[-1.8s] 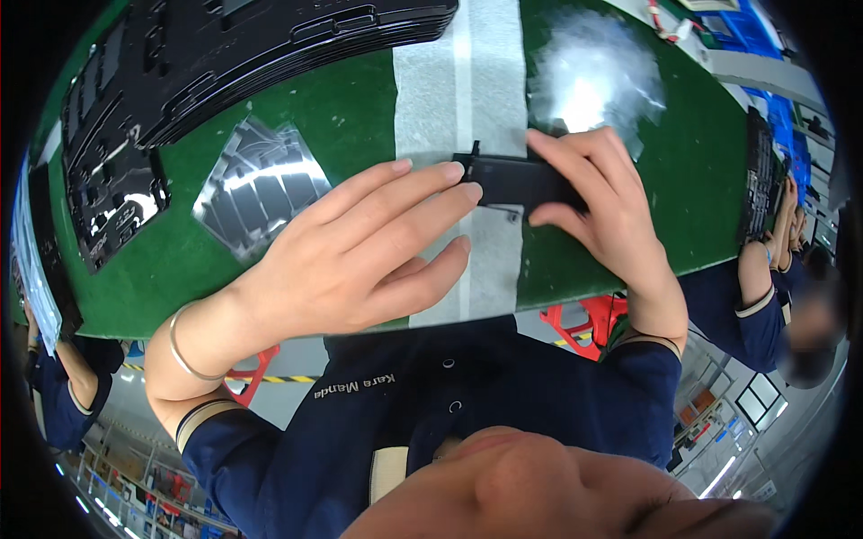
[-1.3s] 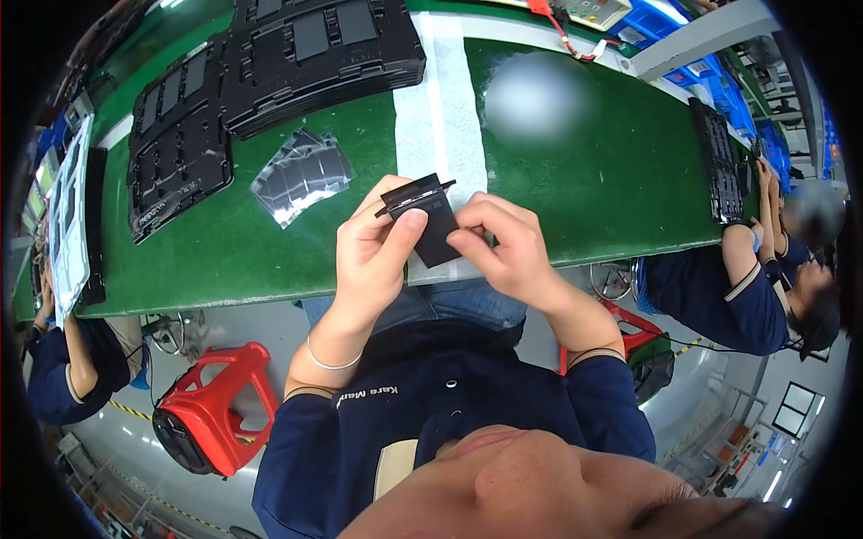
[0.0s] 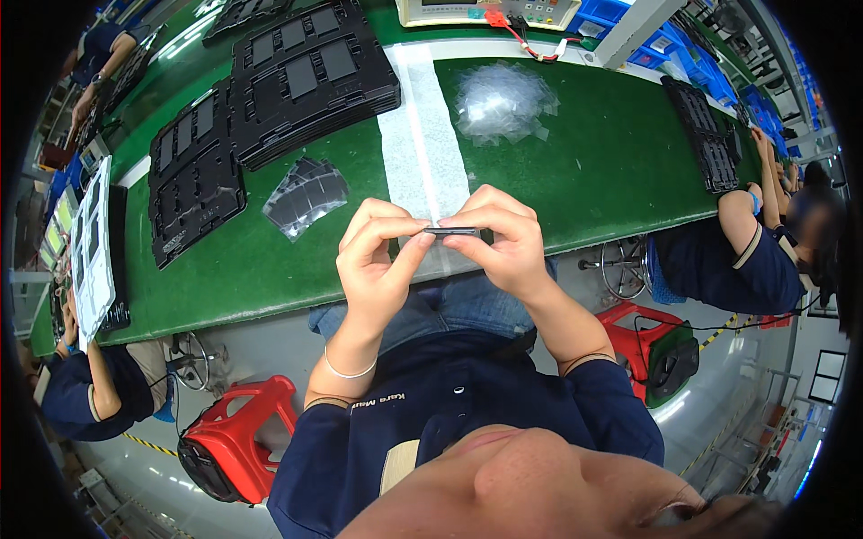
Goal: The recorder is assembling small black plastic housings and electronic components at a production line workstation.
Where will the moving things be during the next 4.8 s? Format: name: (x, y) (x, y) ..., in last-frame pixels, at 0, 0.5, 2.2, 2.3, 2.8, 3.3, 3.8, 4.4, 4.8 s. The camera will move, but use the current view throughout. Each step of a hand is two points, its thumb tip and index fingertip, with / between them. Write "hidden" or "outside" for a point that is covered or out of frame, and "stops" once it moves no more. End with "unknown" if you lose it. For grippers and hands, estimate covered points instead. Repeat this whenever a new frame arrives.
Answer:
flat black rectangular battery: (450, 233) (461, 239) (438, 241) (435, 242) (435, 247) (426, 259) (424, 257) (426, 243) (426, 237)
left hand: (429, 235)/(424, 226) (441, 233)/(429, 232) (428, 237)/(427, 222) (426, 237)/(426, 223) (443, 255)/(458, 260) (435, 262)/(447, 275) (430, 258)/(448, 263) (427, 244)/(449, 250) (436, 243)/(447, 256)
right hand: (443, 244)/(445, 225) (442, 243)/(451, 227) (454, 241)/(458, 206) (456, 235)/(459, 209) (452, 233)/(446, 224) (442, 263)/(423, 220) (455, 214)/(452, 223) (448, 206)/(444, 213) (422, 207)/(426, 214)

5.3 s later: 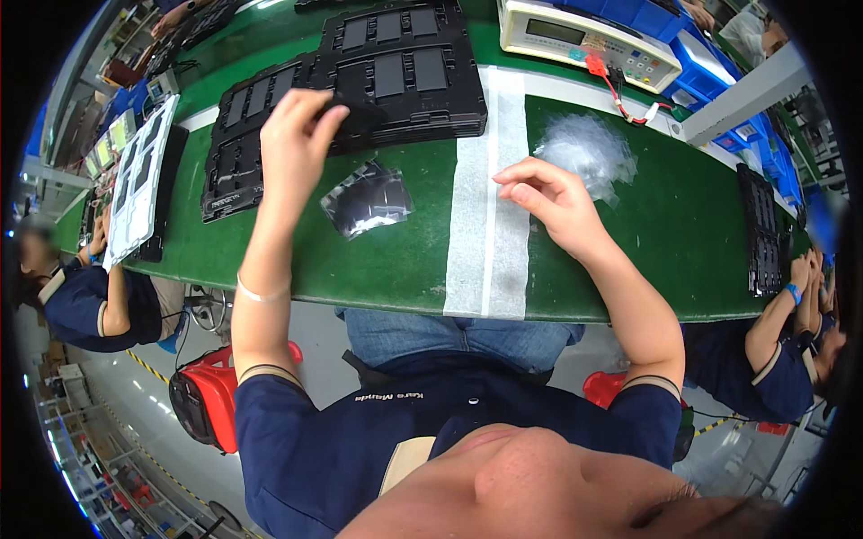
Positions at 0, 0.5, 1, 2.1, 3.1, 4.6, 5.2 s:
flat black rectangular battery: (351, 117) (350, 81) stops
flat black rectangular battery: (423, 22) (423, 22) (423, 22) (423, 22) (432, 21) (483, 165) (471, 212)
clear film sheet with black adhesive strips: hidden hidden hidden (437, 240) (478, 238) stops
left hand: (344, 113)/(336, 105) (339, 82)/(341, 70) (349, 109)/(352, 88) (439, 244)/(449, 192) (433, 57)/(432, 40) (446, 165)/(461, 147) (473, 215)/(479, 241)
right hand: (510, 188)/(497, 178) (511, 200)/(501, 197) (507, 206)/(500, 202) (472, 245)/(453, 232) (564, 157)/(570, 150) (490, 143)/(496, 147) (487, 186)/(495, 189)

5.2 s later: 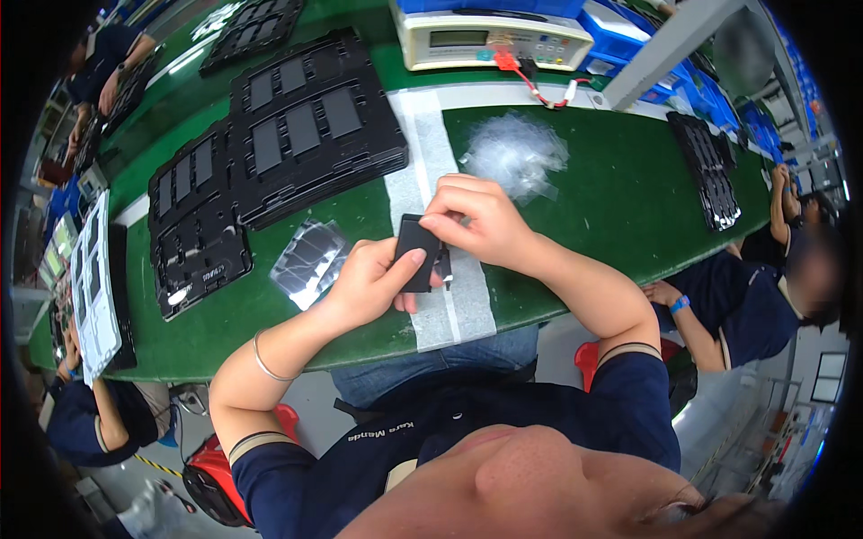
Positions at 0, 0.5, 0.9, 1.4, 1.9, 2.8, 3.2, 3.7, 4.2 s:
flat black rectangular battery: (417, 252) (426, 269) (424, 265) (433, 268) (420, 256) (425, 272) (409, 255) (477, 237) (481, 249)
clear film sheet with black adhesive strips: (442, 269) (442, 269) (442, 269) (442, 269) hidden hidden hidden (418, 263) (410, 269)
left hand: (419, 253)/(431, 274) (407, 261)/(413, 281) (403, 267)/(412, 276) (414, 265)/(423, 275) (430, 258)/(449, 262) (438, 270)/(459, 285) (422, 255)/(434, 260) (423, 323)/(436, 279) (411, 331)/(425, 281)
right hand: (425, 221)/(433, 221) (414, 244)/(418, 242) (414, 257)/(414, 249) (418, 256)/(408, 237) (434, 250)/(418, 201) (462, 212)/(402, 216) (442, 279)/(404, 248) (504, 260)/(480, 227) (515, 272)/(491, 245)

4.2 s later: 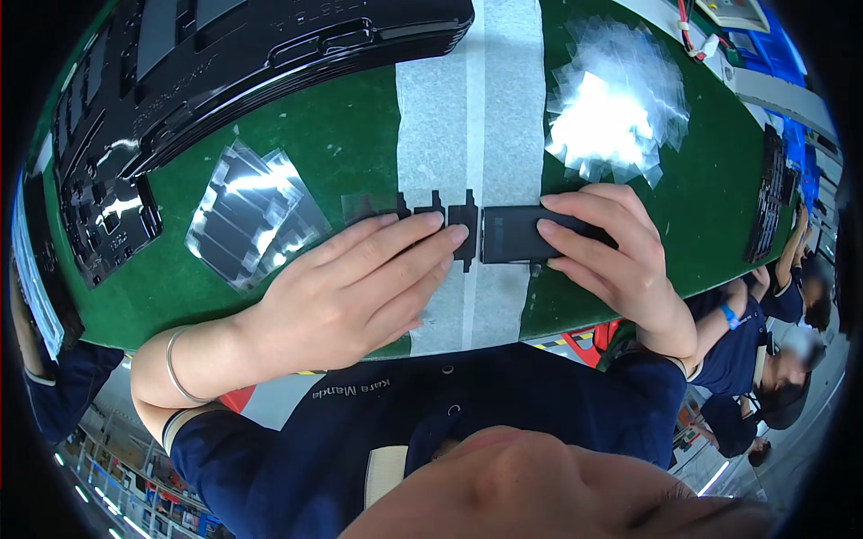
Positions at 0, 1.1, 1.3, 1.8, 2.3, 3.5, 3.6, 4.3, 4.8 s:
flat black rectangular battery: (537, 233) (529, 240) (526, 242) (522, 242) (488, 284) (461, 370) (469, 374) (478, 398) (501, 369)
clear film sheet with black adhesive strips: (411, 222) (411, 229) (408, 230) (404, 228) (452, 225) (501, 265) stops
left hand: (401, 321)/(435, 259) (402, 325)/(432, 270) (399, 324)/(430, 268) (393, 324)/(426, 272) (425, 354)/(425, 306) (447, 379)/(440, 375) (446, 378)/(440, 378) (460, 383)/(448, 419) (483, 392)/(462, 388)
right hand: (563, 264)/(551, 226) (557, 270)/(542, 231) (556, 270)/(540, 230) (553, 267)/(530, 231) (510, 305)/(516, 291) (457, 369)/(466, 354) (461, 370)/(472, 360) (458, 388)/(486, 395) (476, 375)/(499, 371)

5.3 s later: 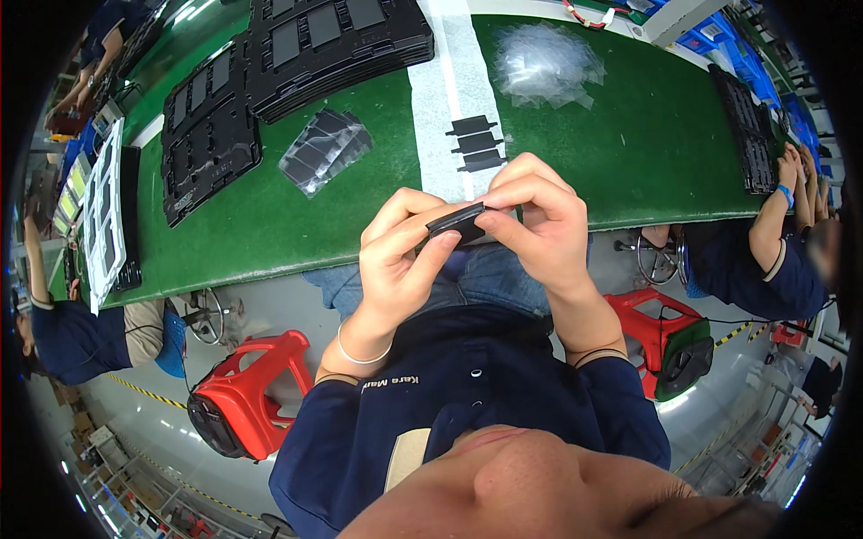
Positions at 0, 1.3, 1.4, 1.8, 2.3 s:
flat black rectangular battery: (458, 224) (464, 229) (462, 232) (455, 244) (455, 234)
left hand: (457, 233)/(463, 208) (460, 239)/(474, 239) (459, 241)/(473, 242) (454, 249)/(466, 265) (445, 239)/(472, 247)
right hand: (472, 223)/(482, 201) (472, 218)/(470, 205) (468, 223)/(465, 201) (467, 251)/(458, 202) (500, 227)/(486, 189)

